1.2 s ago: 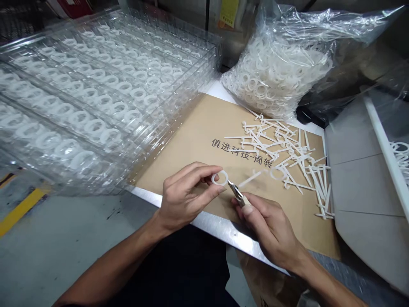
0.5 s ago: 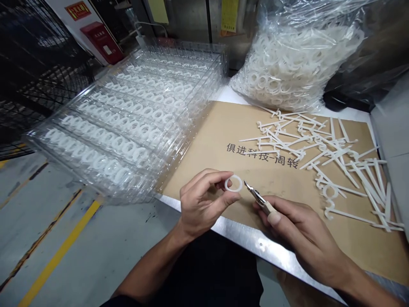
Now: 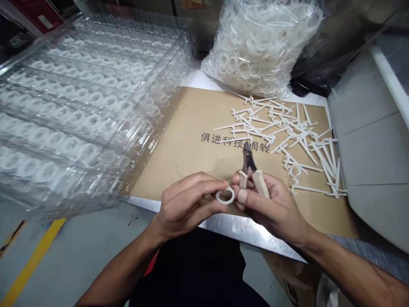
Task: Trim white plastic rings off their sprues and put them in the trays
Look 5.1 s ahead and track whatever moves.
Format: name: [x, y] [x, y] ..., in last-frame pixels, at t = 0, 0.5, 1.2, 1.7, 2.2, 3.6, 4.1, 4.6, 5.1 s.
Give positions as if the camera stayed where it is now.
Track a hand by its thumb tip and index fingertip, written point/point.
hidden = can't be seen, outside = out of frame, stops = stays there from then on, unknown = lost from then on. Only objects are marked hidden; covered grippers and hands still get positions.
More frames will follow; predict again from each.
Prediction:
white plastic ring: [225, 195] [230, 200] [230, 201] [230, 201] [223, 188] [120, 216] outside hidden hidden
cutting pliers with beige handles: [250, 169] [251, 169] [252, 168] [252, 169] [256, 164] [254, 165] [240, 188] [226, 211] [213, 232]
left hand: [229, 209]/[231, 186] [236, 208]/[240, 191] [236, 209]/[240, 193] [234, 205]/[238, 191] [231, 198]/[223, 181] [128, 229]/[137, 186] outside outside [288, 154]/[284, 149]
right hand: [236, 191]/[233, 184] [236, 194]/[234, 186] [239, 199]/[233, 186] [238, 201]/[234, 187] [243, 191]/[238, 176] [248, 188]/[238, 174] unknown

